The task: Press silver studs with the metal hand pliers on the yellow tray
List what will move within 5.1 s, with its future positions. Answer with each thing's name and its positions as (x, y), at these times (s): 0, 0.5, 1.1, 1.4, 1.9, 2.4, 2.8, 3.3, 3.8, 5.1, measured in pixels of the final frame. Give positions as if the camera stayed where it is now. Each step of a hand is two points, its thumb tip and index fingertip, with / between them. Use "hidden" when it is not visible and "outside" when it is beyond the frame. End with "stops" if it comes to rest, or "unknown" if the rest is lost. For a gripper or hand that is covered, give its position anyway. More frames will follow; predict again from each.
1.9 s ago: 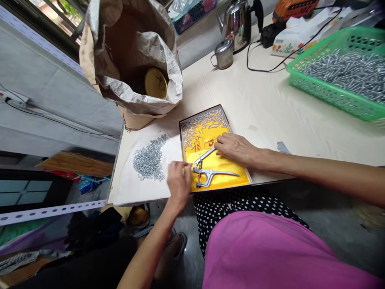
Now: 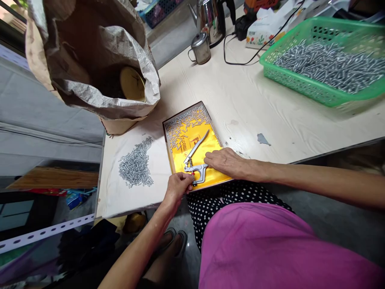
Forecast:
left hand: (195, 176)/(193, 181) (196, 178)/(193, 184) (195, 174)/(193, 174) (205, 169)/(202, 152) (204, 168)/(203, 166) (198, 167)/(195, 156) (188, 177)/(185, 182) (175, 162)/(175, 163) (181, 177)/(180, 180) (145, 158)/(148, 159)
right hand: (212, 164)/(211, 168) (207, 169)/(198, 153) (206, 166)/(204, 153) (208, 169)/(203, 153) (207, 162)/(206, 164) (206, 168)/(203, 156) (205, 167)/(204, 169) (204, 168)/(205, 172) stops

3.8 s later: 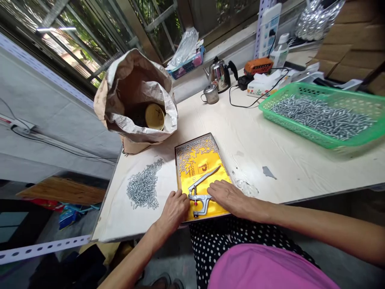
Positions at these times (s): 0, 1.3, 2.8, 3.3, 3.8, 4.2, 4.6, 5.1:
left hand: (187, 202)/(187, 206) (155, 179)/(157, 180) (166, 186)/(165, 185) (170, 190)/(164, 186) (163, 195)/(160, 195) (198, 202)/(194, 204) (202, 204)/(193, 204) (201, 207)/(193, 208)
right hand: (214, 196)/(212, 200) (213, 195)/(214, 199) (212, 197)/(213, 197) (166, 189)/(169, 190) (166, 184)/(164, 182) (217, 195)/(219, 198) stops

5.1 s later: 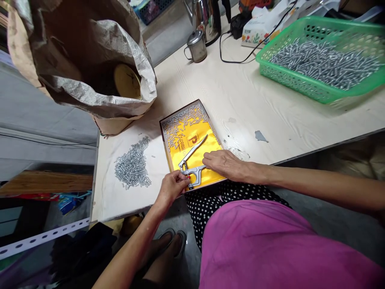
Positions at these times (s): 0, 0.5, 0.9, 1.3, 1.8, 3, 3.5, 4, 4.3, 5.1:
silver metal hand pliers: (192, 167) (192, 167) (192, 166) (192, 167) (192, 167) (199, 165) (201, 167) (201, 159) (200, 158) (191, 162)
left hand: (193, 180)/(185, 181) (193, 178)/(188, 181) (194, 180)/(188, 184) (197, 179)/(189, 186) (197, 180)/(189, 187) (203, 169)/(198, 153) (203, 169)/(197, 156) (203, 159)/(197, 154) (203, 158)/(197, 157) (152, 162)/(155, 161)
right hand: (209, 165)/(209, 169) (209, 166)/(207, 169) (209, 165)/(207, 169) (209, 166)/(205, 169) (191, 142)/(192, 148) (203, 170)/(202, 154) (207, 161)/(203, 160) (203, 153)/(203, 154) (203, 155)/(204, 156) (200, 162)/(203, 163)

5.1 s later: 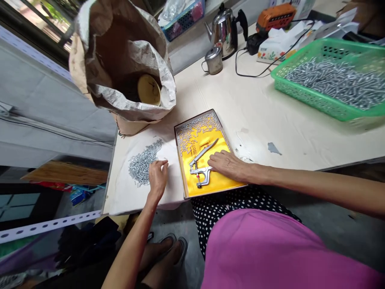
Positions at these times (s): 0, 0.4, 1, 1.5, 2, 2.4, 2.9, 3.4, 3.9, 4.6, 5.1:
silver metal hand pliers: (202, 166) (200, 147) (199, 140) (204, 167) (204, 167) (204, 166) (204, 167) stops
left hand: (165, 163)/(168, 162) (164, 159)/(167, 161) (166, 163)/(167, 164) (199, 176)/(197, 180) (201, 177)/(201, 182) (201, 178)/(201, 183) (209, 187)/(212, 186) (205, 177)/(200, 183) (207, 178)/(201, 183) (209, 182)/(201, 187) (203, 179)/(200, 183)
right hand: (210, 168)/(213, 169) (215, 148)/(214, 151) (210, 147)/(210, 150) (214, 167)/(216, 169) (214, 167)/(215, 169) (213, 166)/(213, 165) (203, 145)/(204, 149) (207, 148)/(201, 151) (205, 146)/(203, 151) (215, 170)/(206, 149) (216, 170)/(212, 155)

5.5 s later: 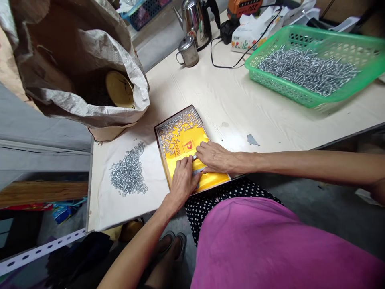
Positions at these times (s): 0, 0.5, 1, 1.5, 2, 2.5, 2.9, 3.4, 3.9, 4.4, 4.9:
silver metal hand pliers: (196, 167) (200, 169) (188, 169) (185, 147) (184, 170) (187, 172) (188, 171) (187, 169) stops
left hand: (199, 171)/(195, 156) (200, 172)/(199, 166) (160, 172)/(161, 170) (148, 174)/(150, 173) (138, 169)/(140, 169) (139, 162)/(142, 164) (139, 163)/(141, 165) (181, 176)/(180, 178) (188, 178)/(186, 185) stops
right hand: (201, 170)/(200, 159) (202, 168)/(202, 166) (198, 168)/(200, 171) (196, 147)/(198, 150) (196, 165)/(198, 169) (200, 169)/(204, 172) (201, 168)/(203, 169) (198, 164)/(200, 167) stops

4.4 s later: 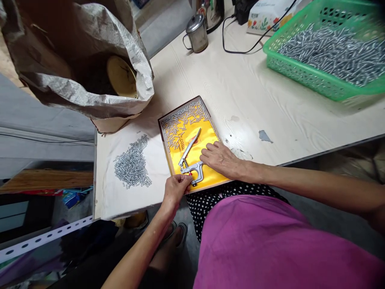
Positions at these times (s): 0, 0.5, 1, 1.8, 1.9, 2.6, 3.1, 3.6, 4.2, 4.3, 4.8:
silver metal hand pliers: (191, 164) (191, 163) (192, 166) (196, 166) (196, 166) (203, 164) (207, 164) (192, 164) (191, 168) (190, 165) (191, 164)
left hand: (194, 175)/(191, 183) (196, 175)/(191, 183) (195, 178)/(191, 186) (195, 178)/(193, 185) (194, 178)/(193, 185) (208, 168)/(202, 151) (208, 167)/(207, 165) (208, 173)/(208, 174) (144, 174)/(144, 175) stops
right hand: (204, 159)/(204, 161) (204, 159)/(204, 162) (197, 148)/(196, 148) (207, 165)/(198, 143) (209, 166)/(198, 145) (207, 167)/(207, 150) (211, 163)/(210, 165) (201, 146)/(203, 148) (202, 170)/(206, 167) (202, 163)/(206, 165) (207, 161)/(208, 167)

